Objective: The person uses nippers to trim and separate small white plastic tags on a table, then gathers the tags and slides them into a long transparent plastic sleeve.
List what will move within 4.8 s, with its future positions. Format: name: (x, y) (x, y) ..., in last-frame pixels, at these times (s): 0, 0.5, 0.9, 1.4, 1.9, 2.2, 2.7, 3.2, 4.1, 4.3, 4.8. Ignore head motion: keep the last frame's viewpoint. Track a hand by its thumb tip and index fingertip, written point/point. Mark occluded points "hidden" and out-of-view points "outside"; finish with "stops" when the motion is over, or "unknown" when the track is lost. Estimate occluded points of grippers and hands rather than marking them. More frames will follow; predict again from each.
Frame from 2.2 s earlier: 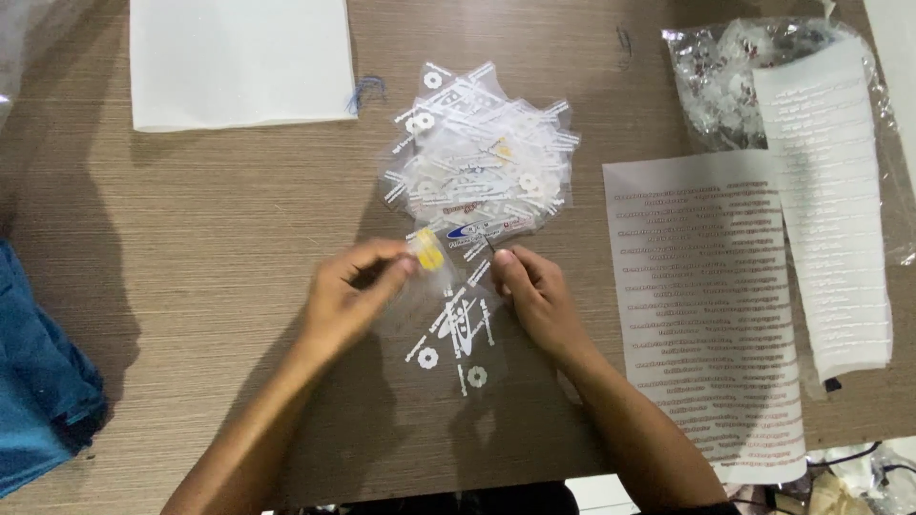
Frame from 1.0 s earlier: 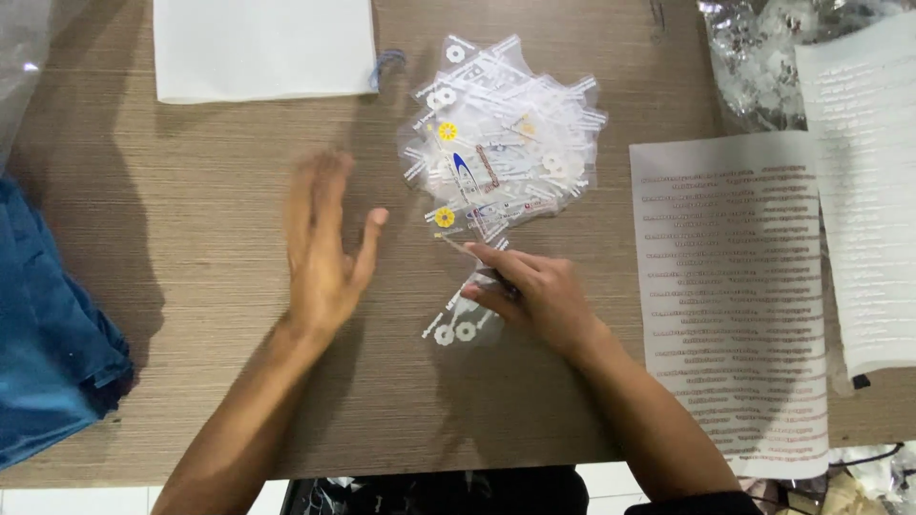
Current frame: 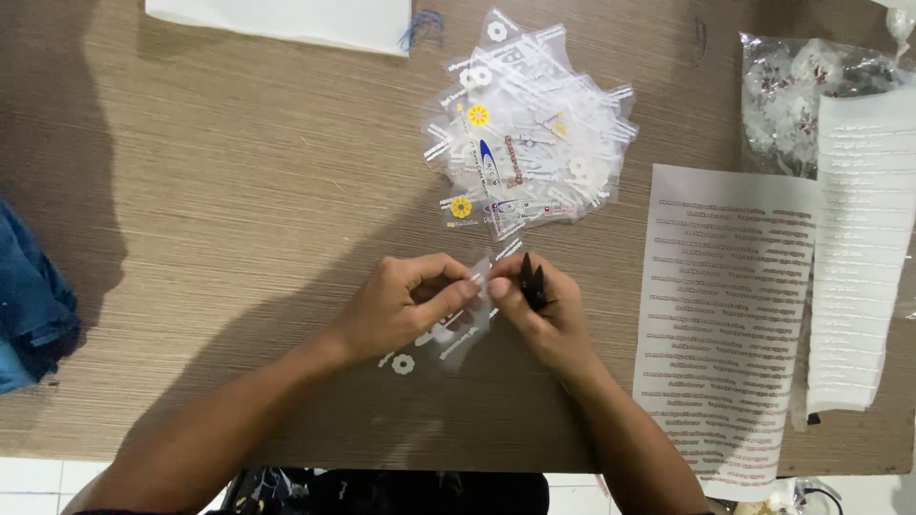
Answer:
blue-handled nippers: (532, 283) (521, 279) (494, 267) (489, 272) (489, 273) (486, 275) (508, 290) (553, 265) (601, 240) (616, 234) (591, 238)
clear tag with white print: (461, 315) (458, 306) (459, 303) (457, 306) (455, 308) (453, 314) (445, 290) (481, 241) (535, 193) (557, 182) (538, 159)
left hand: (474, 289)/(482, 287) (463, 279)/(474, 278) (464, 278)/(477, 277) (463, 281)/(473, 284) (466, 284)/(477, 288) (466, 290)/(477, 294) (448, 233)/(461, 235) (472, 283)/(472, 280) (399, 214)/(426, 202) (447, 260)/(449, 218) (458, 381)/(495, 281)
right hand: (488, 278)/(488, 278) (538, 247)/(492, 277) (505, 264)/(489, 300) (495, 271)/(489, 312) (494, 272)/(493, 315) (492, 274)/(491, 316) (474, 298)/(482, 309) (511, 262)/(508, 264) (556, 226)/(559, 223) (573, 218)/(577, 213) (555, 223)/(561, 209)

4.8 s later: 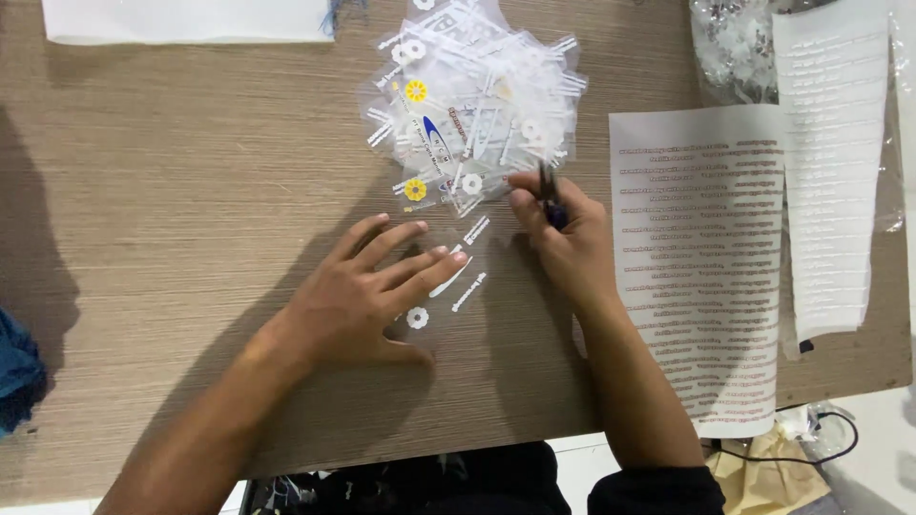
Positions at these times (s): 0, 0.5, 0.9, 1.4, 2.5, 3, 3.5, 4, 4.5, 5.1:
blue-handled nippers: (551, 202) (510, 252) (545, 229) hidden hidden hidden hidden hidden hidden (426, 294)
clear tag with white print: (451, 279) (454, 267) (445, 284) (325, 152) (380, 160) (352, 167) (380, 165) (380, 165) (379, 178) (319, 137)
left hand: (440, 365)/(460, 261) (438, 331)/(453, 274) (416, 304)/(430, 280) (335, 196)/(305, 139) (396, 250)/(387, 162) (334, 269)/(313, 167) (324, 265)/(324, 181) (377, 366)/(410, 319) (393, 268)/(395, 203) (378, 261)/(404, 212)
right hand: (514, 193)/(517, 178) (475, 273)/(469, 228) (510, 211)/(500, 204) (457, 258)/(446, 231) (408, 274)/(381, 250) (421, 355)/(396, 335) (447, 311)/(416, 288) (431, 278)/(412, 262) (474, 296)/(455, 277) (405, 302)/(416, 230)

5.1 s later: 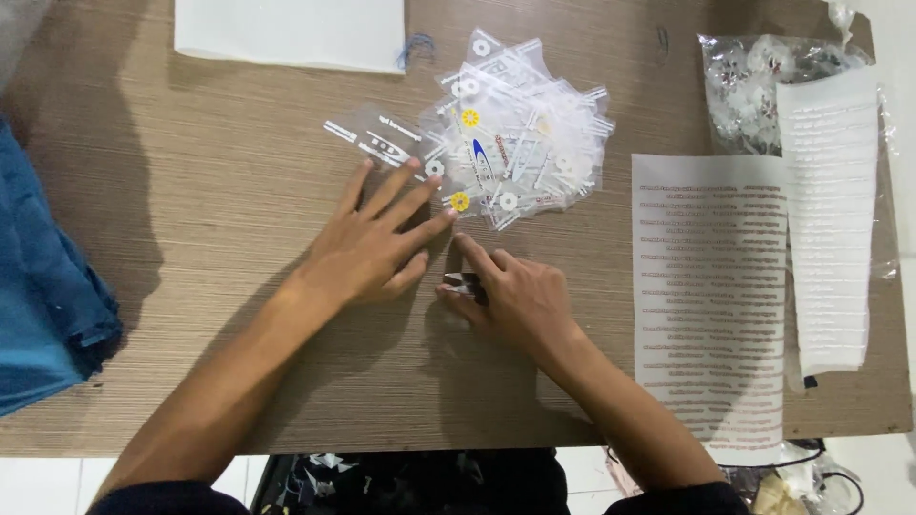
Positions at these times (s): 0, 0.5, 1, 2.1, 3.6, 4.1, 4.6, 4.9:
blue-handled nippers: (469, 288) (463, 366) hidden (564, 326) (576, 333) stops
clear tag with white print: (386, 147) (387, 145) (392, 147) (392, 147) (392, 147) (385, 143) (425, 79) (489, 142)
left hand: (423, 259)/(450, 218) (414, 260)/(450, 207) outside/(535, 479) (515, 402)/(445, 402) (420, 184)/(352, 107) (377, 146)/(356, 112) (403, 99)/(387, 57) (484, 141)/(482, 93)
right hand: (445, 298)/(460, 234) (454, 368)/(447, 324) (537, 343)/(522, 312) (577, 333)/(578, 322) (501, 186)/(522, 129) (492, 244)/(505, 177) (533, 259)/(535, 204) (601, 257)/(620, 212)

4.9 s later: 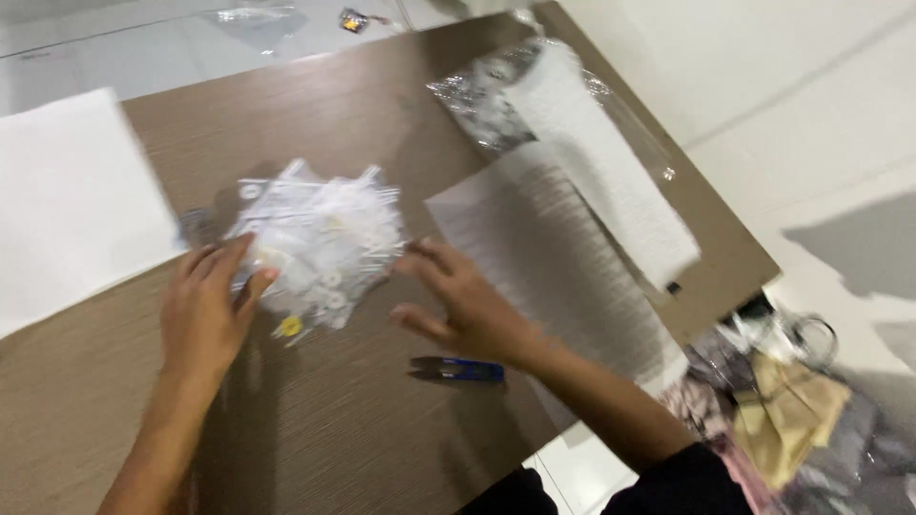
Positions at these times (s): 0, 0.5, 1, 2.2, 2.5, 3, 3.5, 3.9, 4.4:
clear tag with white print: (286, 266) (305, 283) stops
curled printed transfer sheet: (601, 164) (588, 161) (573, 247) (554, 278) stops
crinkled clear bag of small labels: (490, 100) (490, 100) (490, 100) (577, 74) (557, 163) (553, 170) (553, 170) (506, 188) (485, 176)
left hand: (270, 273)/(248, 237) (262, 274)/(245, 237) (229, 275)/(208, 247) (208, 274)/(184, 255) (216, 272)/(189, 250) (210, 271)/(177, 247) (207, 271)/(170, 248) (202, 272)/(169, 250) (198, 271)/(168, 248)
right hand: (396, 317)/(391, 273) (652, 216)/(659, 223) (617, 346)/(615, 319) outside (677, 123)/(671, 129) (604, 197)/(627, 154) (541, 188)/(568, 139) (610, 213)/(627, 215) (648, 202)/(653, 207)

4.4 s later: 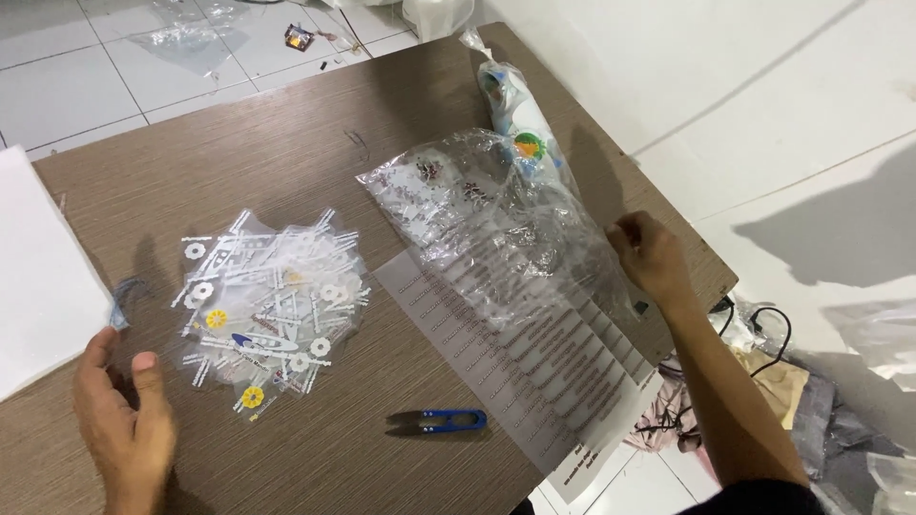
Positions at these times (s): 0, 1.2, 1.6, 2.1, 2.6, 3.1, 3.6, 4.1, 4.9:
long transparent plastic sleeve: hidden outside outside outside outside outside outside (21, 459) outside
left hand: (143, 358)/(106, 334) outside/(121, 472) outside outside outside outside (44, 423)/outside (216, 416)/(125, 353) outside
right hand: (612, 230)/(617, 233) (508, 311)/(502, 315) (356, 410)/(329, 370) outside outside (166, 420)/(203, 411) (176, 450)/(198, 417) (207, 480)/(208, 466) (218, 506)/(185, 444)

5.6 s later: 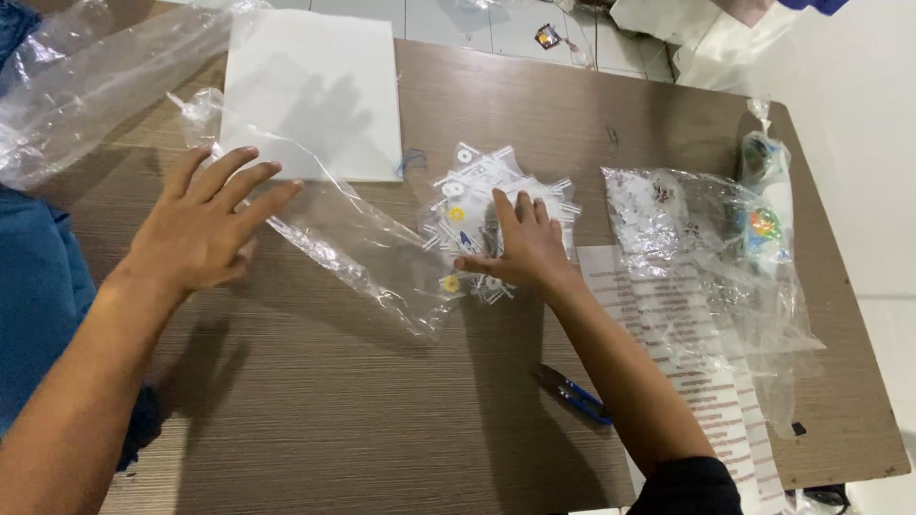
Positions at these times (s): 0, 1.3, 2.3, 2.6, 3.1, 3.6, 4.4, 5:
long transparent plastic sleeve: (322, 222) (285, 233) stops
bunch of clear printed tags: (498, 222) (495, 239) (508, 239) (506, 246) (462, 248) (446, 264) (461, 267) (480, 277)
left hand: (251, 245)/(291, 191) (393, 342)/(395, 294) (506, 242)/(501, 253) (498, 256)/(481, 256) (455, 238)/(472, 228) (466, 244)/(456, 242) (464, 257)/(467, 266) (478, 253)/(506, 259)
right hand: (452, 265)/(497, 192) (507, 273)/(502, 247) (505, 252)/(533, 224) (517, 248)/(535, 237) (497, 276)/(483, 243) (491, 281)/(478, 271) (498, 272)/(493, 212) (508, 293)/(501, 248)

